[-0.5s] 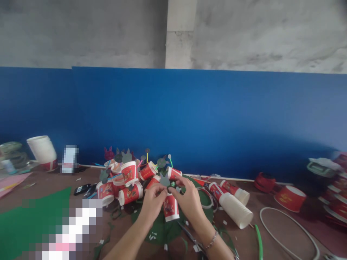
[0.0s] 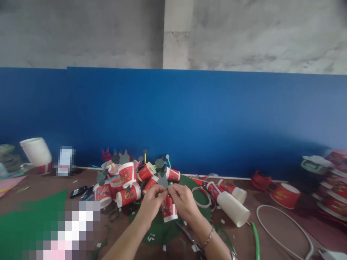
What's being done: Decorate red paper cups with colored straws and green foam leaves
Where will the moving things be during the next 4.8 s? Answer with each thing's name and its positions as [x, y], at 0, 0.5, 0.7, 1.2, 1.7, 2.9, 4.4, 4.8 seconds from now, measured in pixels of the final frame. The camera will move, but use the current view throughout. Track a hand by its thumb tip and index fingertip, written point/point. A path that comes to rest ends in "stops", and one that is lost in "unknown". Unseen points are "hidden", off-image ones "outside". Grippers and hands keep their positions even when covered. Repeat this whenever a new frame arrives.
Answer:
red paper cup with straws and green cutouts: [169, 207] [168, 206] [172, 207] [154, 213] [149, 214] [154, 216] [154, 218] [153, 219]
rounded dark green foam sheet: [199, 205] [199, 205] [199, 205] [199, 205] [199, 205] [181, 203] [179, 210] [179, 210]
thin white tape ring: [201, 197] [201, 197] [201, 197] [200, 197] [192, 194] hidden hidden hidden
left hand: [169, 190]/[167, 195] [163, 190]/[163, 192] [167, 203]/[167, 206] [151, 201]/[150, 205] [147, 203]/[148, 207] [150, 204]/[152, 208] [160, 190]/[161, 194] [161, 189]/[162, 194]
right hand: [171, 184]/[172, 198] [188, 199]/[183, 199] [188, 205]/[182, 198] [199, 196]/[197, 191] [190, 201]/[192, 185] [196, 191]/[189, 187] [174, 191]/[174, 193] [193, 188]/[192, 187]

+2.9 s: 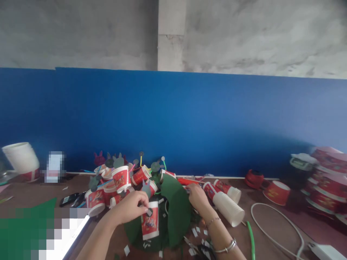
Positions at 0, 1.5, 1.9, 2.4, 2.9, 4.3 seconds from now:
rounded dark green foam sheet: [177, 207] [174, 219] stops
left hand: [145, 209]/[147, 213] [155, 193]/[157, 198] [157, 192]/[158, 197] [162, 196]/[163, 198] [160, 192]/[161, 197] [160, 193]/[161, 200]
right hand: [192, 192]/[185, 188] [170, 193]/[170, 196] [189, 189]/[188, 188] [167, 193]/[167, 196] [166, 191]/[164, 195] [166, 194]/[162, 198]

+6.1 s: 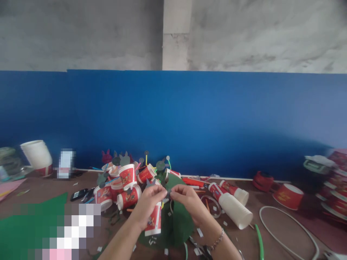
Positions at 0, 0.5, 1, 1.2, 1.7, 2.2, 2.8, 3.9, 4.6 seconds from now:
red paper cup with straws and green cutouts: [153, 220] [153, 218] [153, 218] [153, 218] [160, 220] [169, 224] [170, 225] [163, 211] [162, 209]
left hand: [168, 191]/[167, 195] [165, 187]/[165, 190] [147, 200]/[146, 203] [137, 217]/[133, 218] [148, 200]/[152, 198] [160, 206]/[165, 203] [162, 207]/[165, 211] [151, 201]/[152, 204] [153, 192]/[153, 193]
right hand: [169, 193]/[172, 196] [171, 189]/[172, 192] [175, 190]/[168, 185] [167, 196]/[162, 188] [164, 201]/[161, 193] [163, 201]/[155, 202] [162, 203]/[154, 204] [160, 211]/[149, 197] [168, 204]/[162, 200]

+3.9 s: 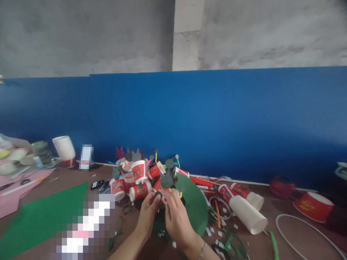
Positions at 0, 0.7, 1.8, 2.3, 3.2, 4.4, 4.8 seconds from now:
red paper cup with straws and green cutouts: [172, 206] [171, 204] [178, 195] [179, 197] [177, 198] [177, 200] [179, 197]
left hand: [161, 195]/[161, 199] [162, 187]/[162, 189] [169, 188]/[170, 190] [169, 189]/[171, 189] [168, 188]/[171, 188] [167, 188]/[165, 189] [165, 186]/[166, 187]
right hand: [168, 206]/[159, 192] [177, 200]/[171, 195] [176, 193]/[178, 184] [177, 192]/[178, 183] [175, 195]/[176, 184] [172, 198]/[175, 187] [176, 192]/[179, 183]

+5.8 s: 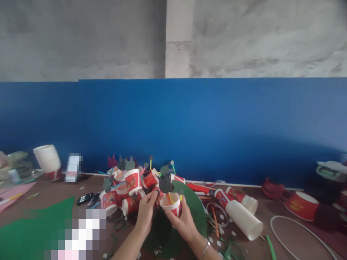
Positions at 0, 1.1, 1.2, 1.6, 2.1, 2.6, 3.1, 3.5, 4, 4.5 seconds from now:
red paper cup with straws and green cutouts: [172, 207] [170, 209] [170, 208] [171, 209] [174, 208] [176, 207] [174, 208] [173, 209] [176, 201] [171, 200]
left hand: [159, 192]/[159, 201] [160, 195]/[161, 197] [160, 195]/[160, 198] [160, 195]/[160, 191] [164, 198]/[161, 187] [162, 196]/[164, 196] [163, 198]/[166, 197] [164, 198]/[168, 196] [176, 211]/[173, 193] [173, 211]/[164, 191]
right hand: [167, 210]/[172, 197] [166, 215]/[170, 204] [165, 215]/[169, 204] [166, 210]/[169, 199] [171, 203]/[172, 193] [174, 201]/[174, 191] [171, 205]/[173, 194] [170, 207]/[172, 195] [177, 198]/[178, 189] [174, 201]/[175, 190]

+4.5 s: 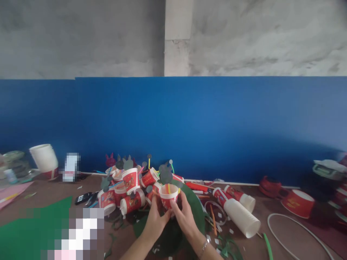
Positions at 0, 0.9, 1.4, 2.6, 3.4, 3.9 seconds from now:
left hand: [171, 210]/[162, 190] [156, 192]/[160, 192] [156, 192]/[162, 188] [158, 193]/[158, 194] stops
right hand: [172, 200]/[173, 189] [170, 203]/[172, 191] [169, 204]/[171, 191] [170, 203]/[173, 193] [170, 204]/[173, 194] [168, 207]/[170, 194]

